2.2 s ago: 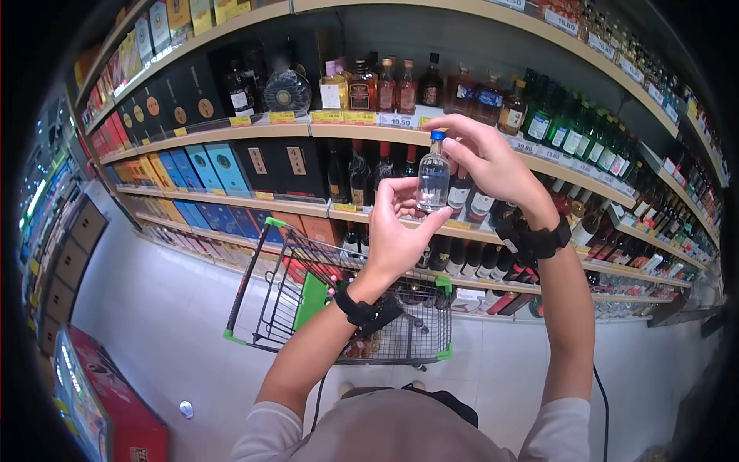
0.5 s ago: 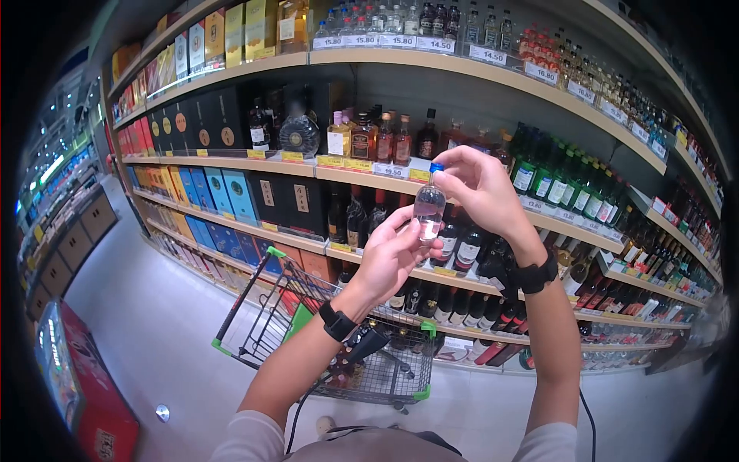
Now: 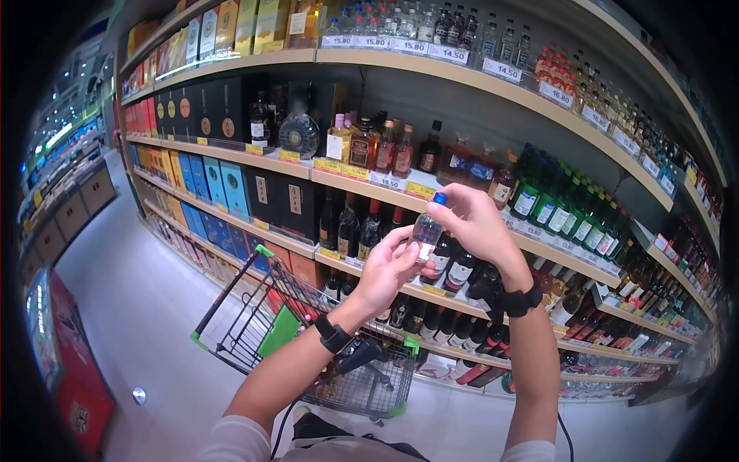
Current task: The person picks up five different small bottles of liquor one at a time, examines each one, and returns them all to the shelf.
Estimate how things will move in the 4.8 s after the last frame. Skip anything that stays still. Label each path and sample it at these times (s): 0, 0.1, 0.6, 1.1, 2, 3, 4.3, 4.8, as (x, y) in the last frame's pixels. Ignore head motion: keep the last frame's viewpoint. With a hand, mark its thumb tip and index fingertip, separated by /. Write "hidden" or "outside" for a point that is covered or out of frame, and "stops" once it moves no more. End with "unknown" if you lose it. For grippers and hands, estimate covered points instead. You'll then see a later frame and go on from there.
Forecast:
small clear liquor bottle with blue cap: (427, 231) (416, 226) (350, 151) (345, 60) (337, 21) (348, 26) (352, 29) (342, 29)
left hand: (415, 243)/(425, 229) (404, 237)/(415, 222) (337, 160)/(347, 152) (318, 73)/(315, 51) stops
right hand: (431, 207)/(434, 206) (418, 203)/(423, 200) (356, 131)/(364, 132) (340, 42)/(355, 41) (332, 6)/(337, 3) (341, 14)/(349, 9) (346, 23)/(356, 16) (340, 19)/(346, 18)

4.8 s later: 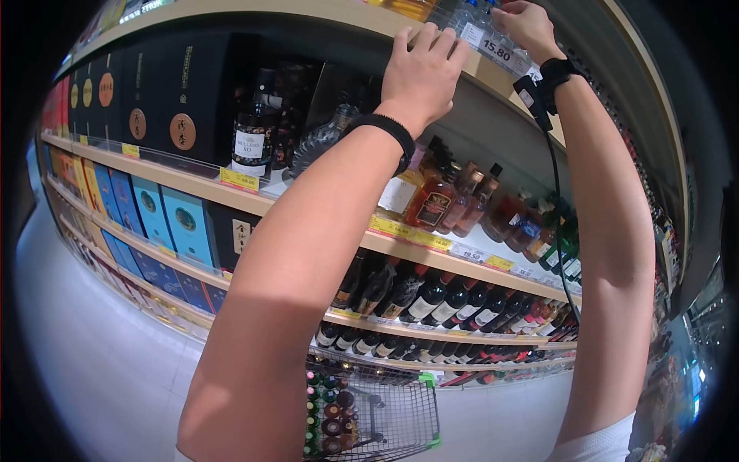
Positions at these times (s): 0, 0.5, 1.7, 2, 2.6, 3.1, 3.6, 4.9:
left hand: (437, 72)/(461, 44) (451, 78)/(474, 46) (371, 461)/(377, 455) outside outside (291, 458)/(293, 457) (310, 451)/(309, 450) (330, 447)/(330, 445)
right hand: (501, 13)/(503, 14) (545, 94)/(546, 85) (424, 448)/(422, 451) outside/(411, 461) outside (382, 444)/(380, 445) (370, 417)/(368, 420) (385, 401)/(386, 399)

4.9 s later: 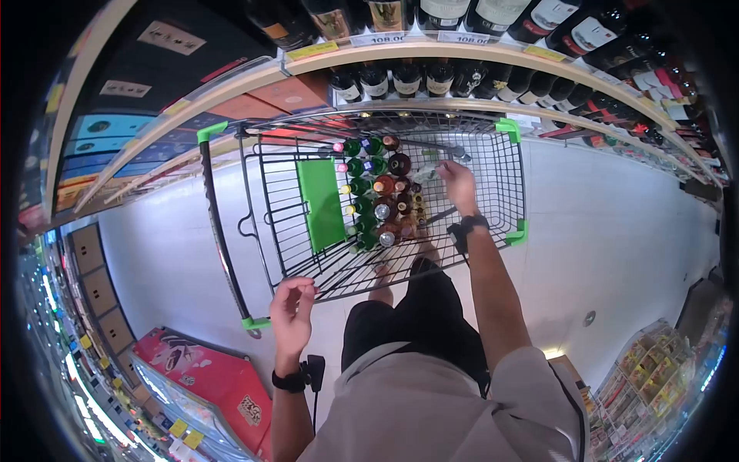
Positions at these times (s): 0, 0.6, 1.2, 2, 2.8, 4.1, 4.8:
small clear liquor bottle with silver cap and white label: (426, 174) (383, 226) (252, 363) outside outside outside (629, 445)
left hand: (310, 289)/(310, 284) (280, 318)/(277, 306) (273, 381)/(248, 341) outside/(163, 459) outside/(165, 447) outside (595, 461)/(629, 420)
right hand: (438, 171)/(440, 166) (407, 211)/(401, 194) (241, 368)/(215, 343) unknown

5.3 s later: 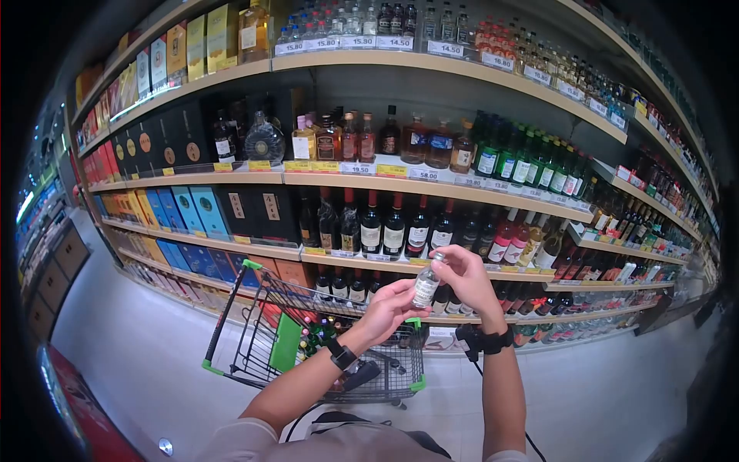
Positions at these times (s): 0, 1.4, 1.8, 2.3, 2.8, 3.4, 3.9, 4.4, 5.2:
small clear liquor bottle with silver cap and white label: (426, 284) (390, 44) (370, 18) (376, 25) (370, 30) hidden hidden hidden hidden
left hand: (411, 288)/(424, 284) (334, 74)/(324, 51) (339, 73)/(323, 50) (338, 76)/(324, 51) (337, 78)/(324, 50) (338, 78)/(326, 50) (343, 182)/(328, 158) (315, 336)/(310, 326) (285, 335)/(286, 333)
right hand: (434, 265)/(432, 258) (385, 25)/(397, 26) (365, 2)/(377, 1) (368, 13)/(381, 12) (364, 24)/(378, 22) (389, 24)/(394, 22) (403, 147)/(402, 152) (411, 331)/(408, 336) (382, 379)/(382, 380)

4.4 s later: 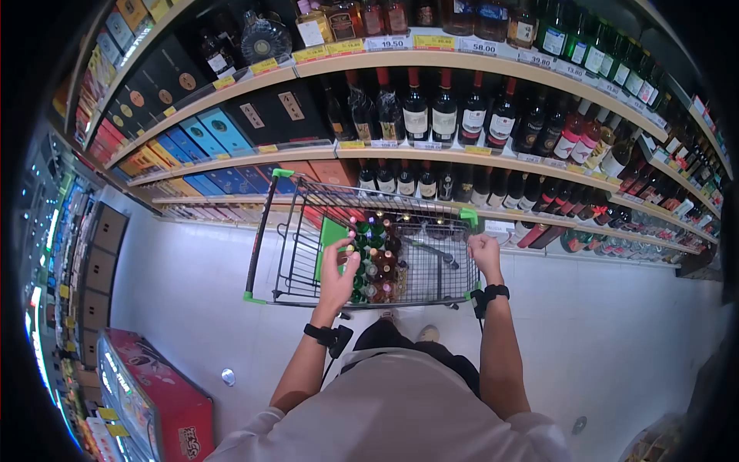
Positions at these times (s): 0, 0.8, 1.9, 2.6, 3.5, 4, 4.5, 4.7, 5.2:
small purple liquor bottle with black cap: hidden hidden hidden hidden (398, 268) (404, 256) (410, 235) (394, 220) (315, 198)
left hand: (356, 256)/(349, 244) (322, 255)/(324, 251) (299, 251)/(301, 247) (307, 246)/(306, 244) (334, 256)/(333, 251) (322, 255)/(322, 248) (320, 241)/(322, 235) (326, 236)/(329, 229) (312, 228)/(314, 196)
right hand: (469, 237)/(466, 243) (436, 289)/(436, 291) (414, 298)/(413, 298) (411, 269)/(410, 271) (401, 266)/(400, 261) (409, 252)/(412, 248) (418, 224)/(422, 227) (397, 206)/(403, 211) (318, 165)/(326, 173)

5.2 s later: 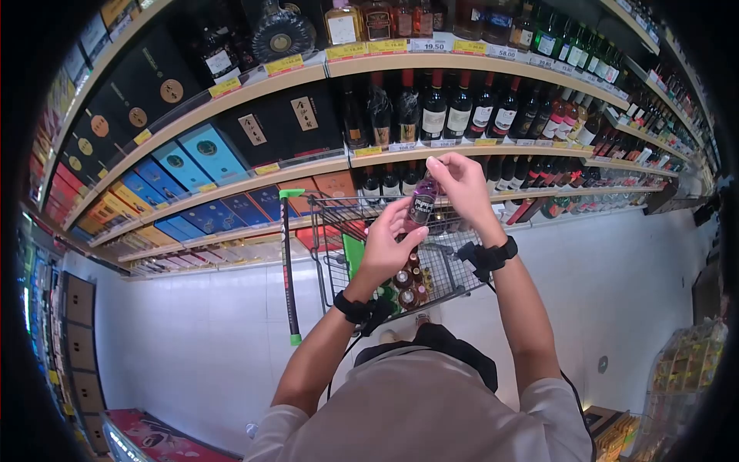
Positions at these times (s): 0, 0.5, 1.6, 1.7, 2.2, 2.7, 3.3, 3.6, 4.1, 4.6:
small purple liquor bottle with black cap: (424, 199) (397, 181) (384, 190) (379, 186) (376, 176) (408, 171) (547, 177) (592, 191) (586, 171) (566, 60)
left hand: (425, 231)/(413, 197) (402, 224)/(386, 185) (366, 209)/(395, 188) (360, 207)/(390, 190) (364, 201)/(381, 180) (393, 201)/(409, 183) (538, 197)/(538, 179) (583, 211)/(580, 195) (578, 188)/(576, 177) (558, 76)/(553, 68)
right hand: (431, 162)/(430, 171) (413, 152)/(394, 156) (383, 152)/(379, 141) (380, 152)/(376, 136) (369, 148)/(362, 139) (417, 140)/(408, 137) (556, 154)/(550, 146) (603, 174)/(594, 164) (594, 156)/(587, 141) (571, 40)/(568, 41)

